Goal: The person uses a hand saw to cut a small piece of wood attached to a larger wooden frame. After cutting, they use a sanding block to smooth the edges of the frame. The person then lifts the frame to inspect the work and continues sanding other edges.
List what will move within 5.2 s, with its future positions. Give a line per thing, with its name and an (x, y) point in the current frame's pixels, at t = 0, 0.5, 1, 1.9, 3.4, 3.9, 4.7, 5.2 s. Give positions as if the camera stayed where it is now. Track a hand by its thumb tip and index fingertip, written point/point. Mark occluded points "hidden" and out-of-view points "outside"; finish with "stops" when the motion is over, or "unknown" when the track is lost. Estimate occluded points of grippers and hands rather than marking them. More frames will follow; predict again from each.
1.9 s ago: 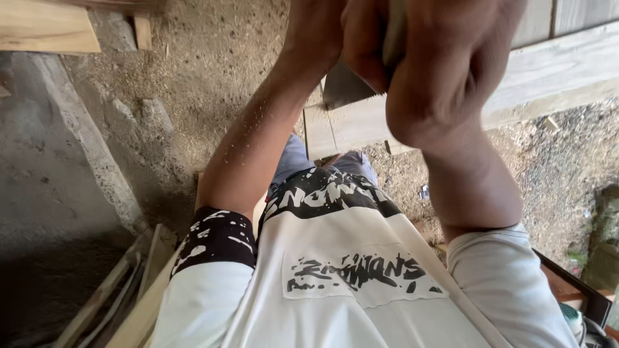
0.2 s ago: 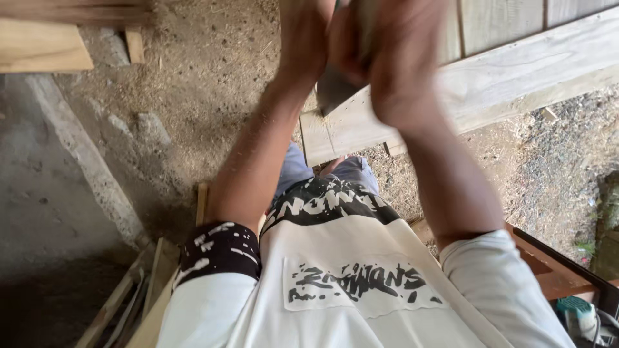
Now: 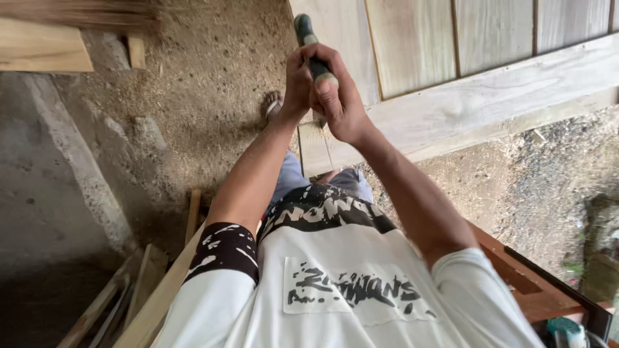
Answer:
hand saw with pale green handle: (314, 66) (321, 67) (321, 78) (346, 86) (372, 255) (355, 208) (368, 253) (335, 166)
left hand: (333, 43)/(326, 44) (333, 42)/(335, 47) (328, 49)/(332, 57) (329, 58)/(328, 58) (359, 209)/(366, 198) (300, 118)/(299, 123) (296, 113)/(298, 126) (299, 118)/(299, 125)
right hand: (318, 79)/(301, 46) (331, 87)/(315, 49) (336, 104)/(318, 67) (387, 149)/(341, 79) (384, 337)/(399, 276) (350, 251)/(364, 218) (371, 321)/(385, 271) (333, 210)/(342, 178)

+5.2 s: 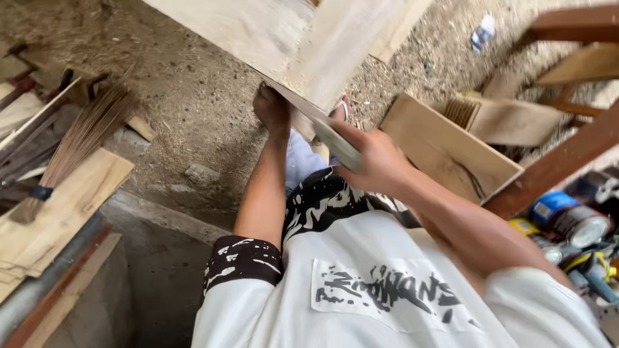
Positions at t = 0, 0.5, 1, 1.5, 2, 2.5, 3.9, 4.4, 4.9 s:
hand saw with pale green handle: (319, 126) (296, 110) (329, 129) (403, 183) (397, 181) (330, 122) (419, 192) (378, 164) (304, 117)
right hand: (345, 169)/(335, 130) (314, 141)/(305, 107) (354, 167)/(339, 133) (440, 242)/(431, 196) (432, 239)/(425, 191) (347, 160)/(339, 122) (454, 251)/(443, 204) (414, 216)/(400, 171) (318, 144)/(309, 112)

